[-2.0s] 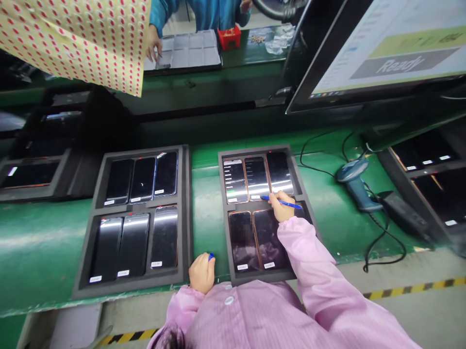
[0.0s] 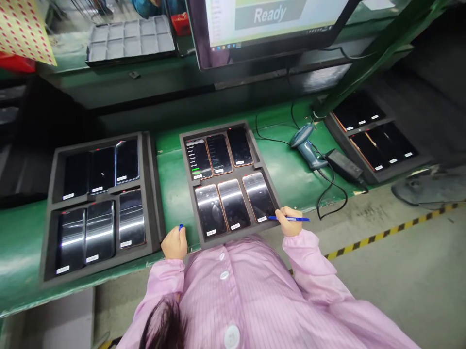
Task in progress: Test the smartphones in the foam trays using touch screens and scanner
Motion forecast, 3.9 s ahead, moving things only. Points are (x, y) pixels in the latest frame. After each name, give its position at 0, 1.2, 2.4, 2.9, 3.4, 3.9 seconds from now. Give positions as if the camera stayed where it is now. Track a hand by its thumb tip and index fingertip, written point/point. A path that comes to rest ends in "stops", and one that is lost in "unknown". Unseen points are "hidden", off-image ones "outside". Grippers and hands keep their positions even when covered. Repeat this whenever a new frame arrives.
blue stylus pen: (288, 218) (260, 229) (245, 227) (244, 228) (163, 199) (135, 179)
small blue pen cap: (181, 228) (182, 226) (209, 234) (216, 241) (42, 281) (54, 244)
left hand: (182, 229)/(183, 237) (182, 228)/(184, 236) (211, 235)/(214, 231) (219, 245)/(219, 241) (38, 284)/(56, 271) (50, 245)/(67, 236)
right hand: (276, 210)/(286, 223) (248, 222)/(258, 233) (241, 217)/(234, 228) (238, 216)/(236, 228) (146, 201)/(157, 202) (128, 176)/(132, 183)

